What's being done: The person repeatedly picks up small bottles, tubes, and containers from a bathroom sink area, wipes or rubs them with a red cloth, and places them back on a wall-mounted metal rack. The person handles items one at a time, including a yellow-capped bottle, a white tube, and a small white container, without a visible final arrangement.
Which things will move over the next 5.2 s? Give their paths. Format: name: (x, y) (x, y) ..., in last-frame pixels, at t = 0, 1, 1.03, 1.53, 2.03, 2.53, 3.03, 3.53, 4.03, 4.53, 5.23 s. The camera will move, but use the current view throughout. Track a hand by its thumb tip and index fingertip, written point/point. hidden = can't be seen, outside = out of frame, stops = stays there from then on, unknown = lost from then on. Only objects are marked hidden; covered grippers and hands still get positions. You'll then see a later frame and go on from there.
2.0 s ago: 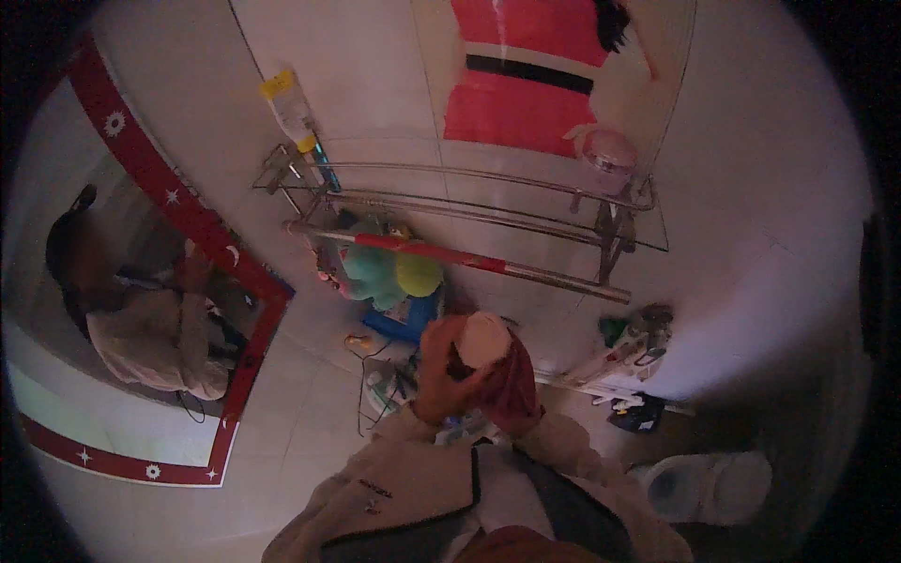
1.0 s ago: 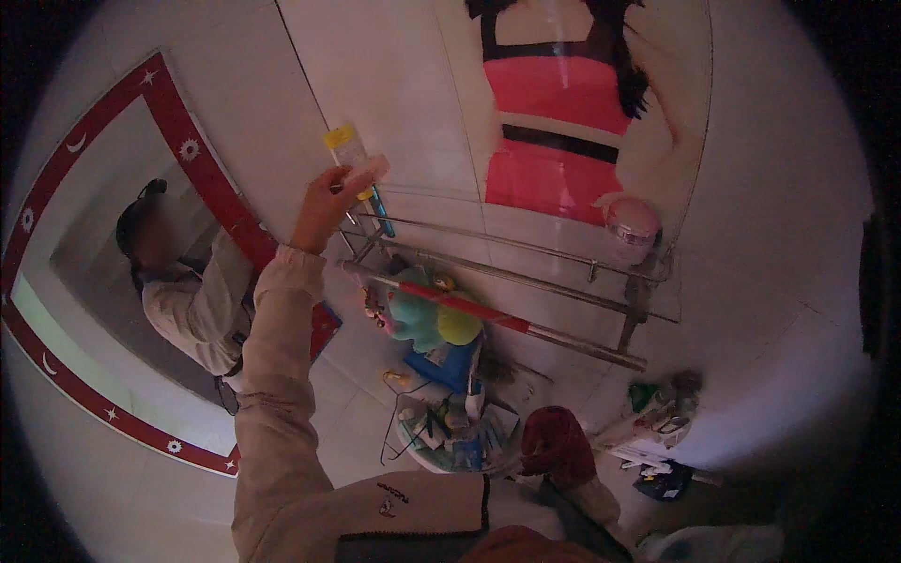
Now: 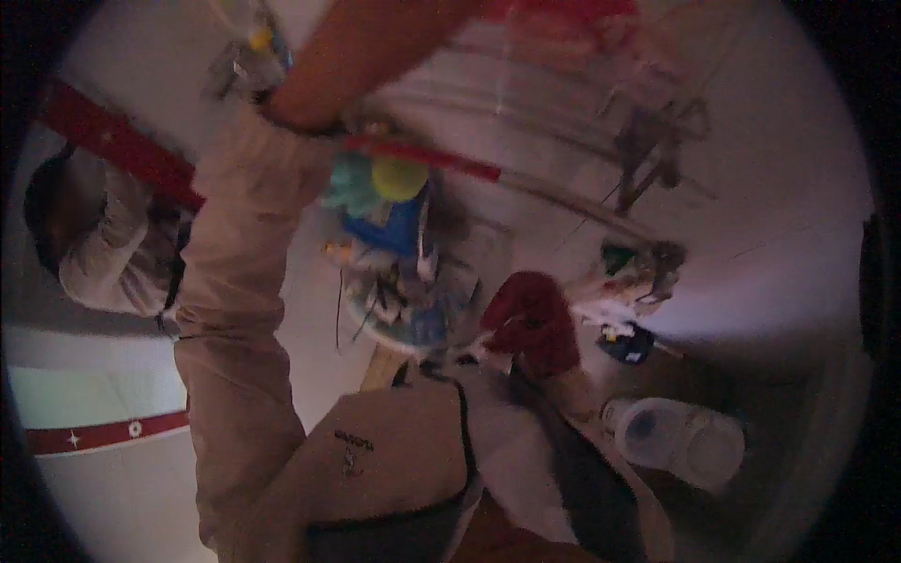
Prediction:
dark red cloth: (531, 321) (524, 348) (525, 348) (514, 353) (506, 351) (496, 347) (488, 350) (433, 317) (360, 353) (322, 334) (344, 355)
clear bottle with white cap: hidden (356, 298) (356, 298) (356, 298) (356, 298) (356, 298) (339, 297) (306, 319) (317, 344) (280, 335) (293, 324)
left hand: (487, 41)/outside (421, 332)/(410, 320) (422, 332)/(411, 319) (434, 326)/(427, 316) (402, 331)/(398, 322) (340, 296)/(336, 289) (335, 292)/(332, 289) (300, 323)/(293, 316) (333, 336)/(327, 322) (293, 330)/(285, 308) (311, 323)/(315, 310)
right hand: (514, 312)/(516, 303) (523, 334)/(525, 333) (523, 335)/(526, 334) (513, 337)/(511, 335) (505, 330)/(499, 330) (495, 323)/(485, 323) (485, 323)/(471, 323) (413, 294)/(398, 299) (346, 322)/(341, 326) (319, 350)/(308, 317) (327, 341)/(318, 306)

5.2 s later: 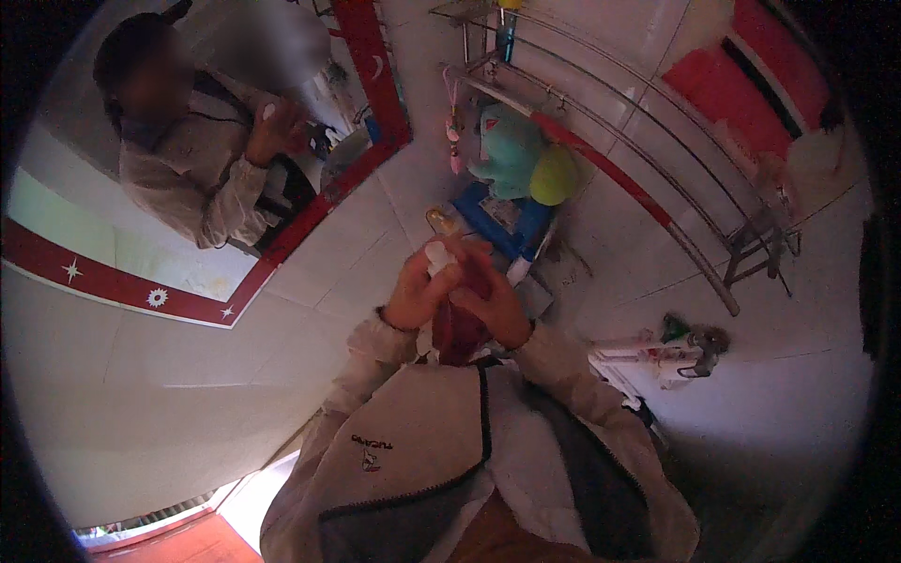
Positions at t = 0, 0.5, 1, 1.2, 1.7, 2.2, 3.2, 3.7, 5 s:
dark red cloth: (462, 312) (469, 299) (492, 260) (481, 263) (483, 270) (496, 290) (501, 283) (495, 256) (514, 265)
clear bottle with white cap: (441, 259) (451, 263) (453, 270) (469, 283) (473, 280) (470, 272) (487, 280) (477, 258) (490, 257)
left hand: (455, 267)/(463, 257) (471, 273)/(475, 254) (474, 281)/(467, 247) (481, 286)/(472, 245) (483, 290)/(469, 243) (497, 285)/(477, 248) (493, 300)/(484, 265) (487, 278)/(475, 256) (495, 278)/(489, 246)
right hand: (455, 292)/(454, 256) (482, 271)/(462, 273) (492, 279)/(492, 260) (485, 266)/(486, 247) (493, 263)/(484, 252) (504, 269)/(490, 264) (498, 266)/(492, 251) (492, 273)/(493, 255) (532, 237)/(515, 223)

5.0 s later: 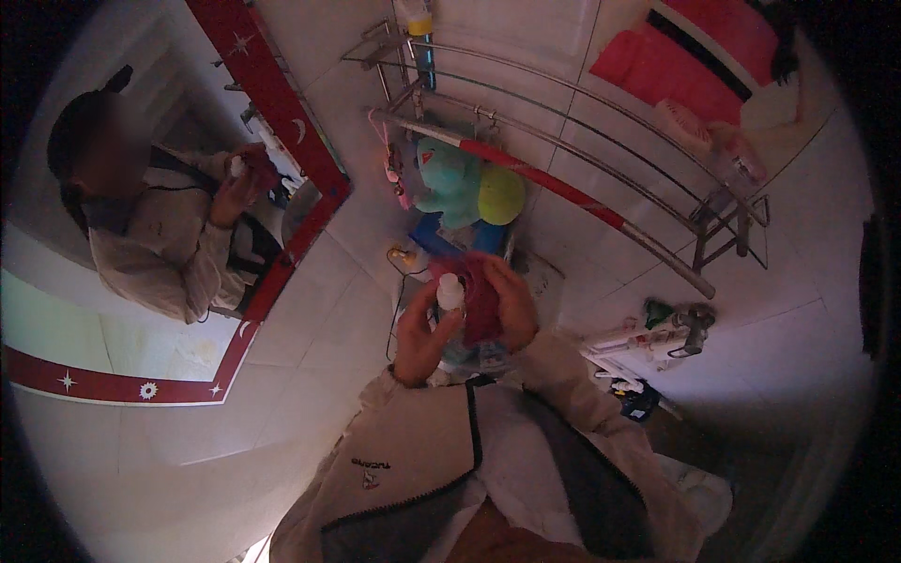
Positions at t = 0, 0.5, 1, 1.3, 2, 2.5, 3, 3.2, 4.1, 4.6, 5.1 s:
dark red cloth: (476, 296) (461, 307) (466, 325) (501, 329) (516, 334) (534, 349) (545, 371) (553, 380) (571, 383) (574, 391) (574, 396)
clear bottle with white cap: (449, 294) (433, 279) (389, 176) outside outside hidden hidden hidden hidden hidden hidden
left hand: (459, 313)/(447, 283) (439, 295)/(429, 261) (416, 191)/(396, 148) outside outside (394, 209)/(393, 198) (436, 356)/(434, 355) (436, 354)/(433, 352) (456, 349)/(454, 350) (475, 340)/(471, 342) (486, 358)/(483, 341)
right hand: (488, 265)/(469, 253) (468, 275)/(445, 265) (466, 315)/(450, 308) (504, 303)/(487, 308) (519, 301)/(497, 308) (556, 321)/(537, 324) (548, 354)/(535, 353) (532, 376)/(534, 366) (586, 368)/(571, 357) (594, 371)/(582, 371) (587, 380)/(575, 372)

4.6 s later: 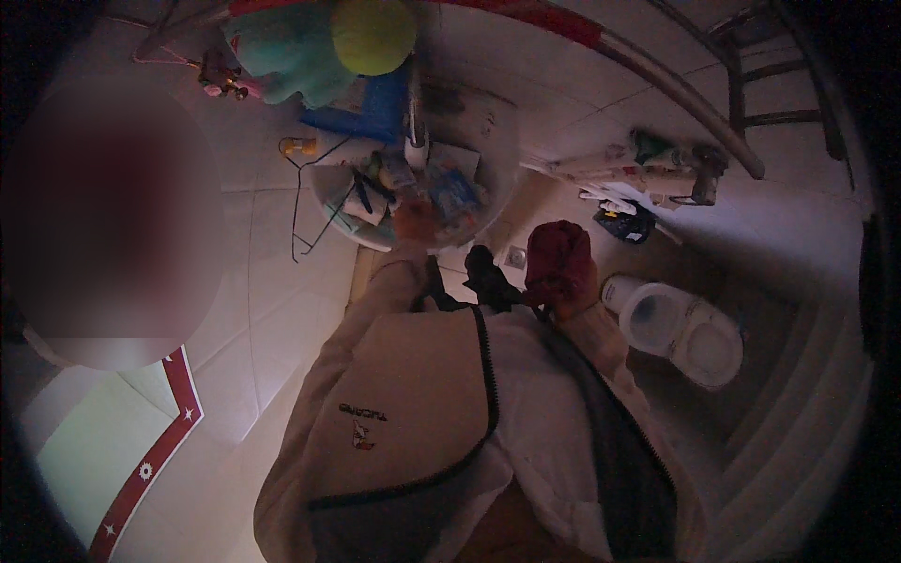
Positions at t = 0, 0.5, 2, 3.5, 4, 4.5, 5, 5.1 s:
dark red cloth: (558, 265) (559, 266) (471, 220) (470, 147) (441, 164) (422, 142) (447, 158) (466, 199)
blue plastic packet: (453, 194) (452, 190) (452, 225) (468, 197) (411, 172) (420, 202) (415, 205) (278, 153)
left hand: (427, 204)/(424, 207) (447, 221)/(437, 201) (477, 224)/(487, 212) (451, 173)/(455, 135) (419, 185)/(442, 159) (413, 192)/(426, 167) (377, 219)/(375, 181) (250, 195)/(244, 157)
right hand: (580, 233)/(563, 238) (572, 244)/(555, 233) (470, 216)/(466, 199) (478, 192)/(466, 158) (438, 211)/(423, 176) (420, 204)/(411, 173) (463, 178)/(449, 148) (479, 188)/(459, 169)

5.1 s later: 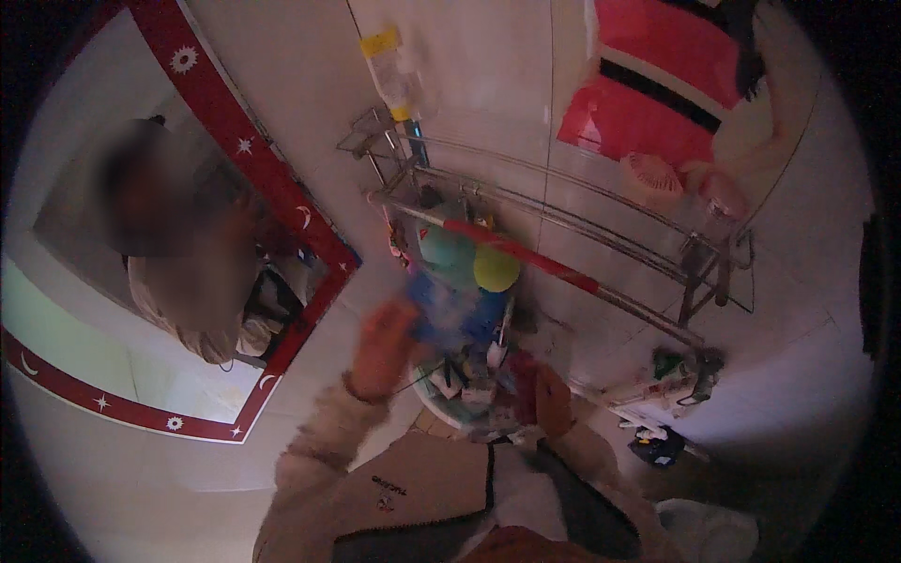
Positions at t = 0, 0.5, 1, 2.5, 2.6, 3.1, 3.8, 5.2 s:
dark red cloth: (525, 383) (522, 411) (522, 419) (580, 457) (579, 458) (564, 431) (488, 377) (485, 361)
blue plastic packet: (448, 310) (390, 104) (396, 105) hidden hidden hidden hidden (396, 104)
small clear container: hidden hidden hidden (489, 389) (489, 388) (482, 389) (465, 360) (466, 363)
left hand: (412, 324)/(415, 302) (370, 95)/(375, 84) (372, 88)/(374, 68) (485, 392)/(488, 384) (484, 391)/(487, 384) (482, 385)/(481, 382) (468, 371)/(471, 362) (481, 381)/(488, 372)
right hand: (536, 377)/(526, 363) (533, 405)/(522, 394) (536, 411)/(526, 400) (596, 452)/(586, 445) (594, 453)/(586, 446) (577, 417)/(565, 410) (499, 360)/(489, 356) (476, 358)/(473, 343)

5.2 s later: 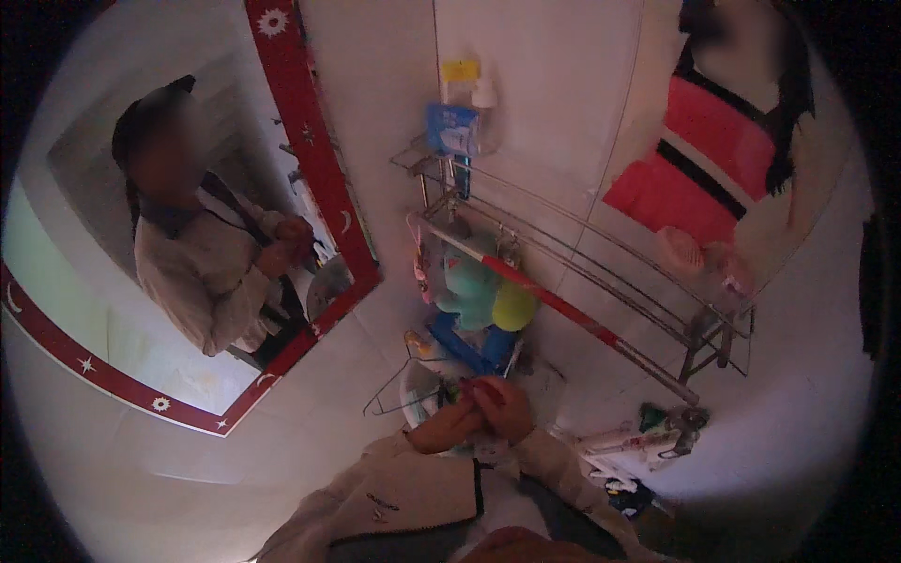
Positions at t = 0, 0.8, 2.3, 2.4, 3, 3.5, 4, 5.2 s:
dark red cloth: (486, 396) (515, 429) (531, 437) (532, 438) (549, 459) (560, 492) (556, 504) (552, 439)
small clear container: (466, 396) (407, 70) hidden hidden hidden hidden hidden hidden
left hand: (479, 414)/(486, 406) (416, 72)/(404, 62) (426, 93)/(411, 104) (422, 93)/(410, 100) (477, 406)/(485, 393) (508, 442)/(511, 423) (502, 432)/(505, 424) (520, 458)/(518, 462)
right hand: (479, 392)/(477, 377) (525, 404)/(513, 400) (550, 413)/(524, 415) (552, 415)/(525, 415) (565, 452)/(554, 435) (575, 483)/(562, 476) (572, 496)/(556, 488) (562, 430)/(548, 424)

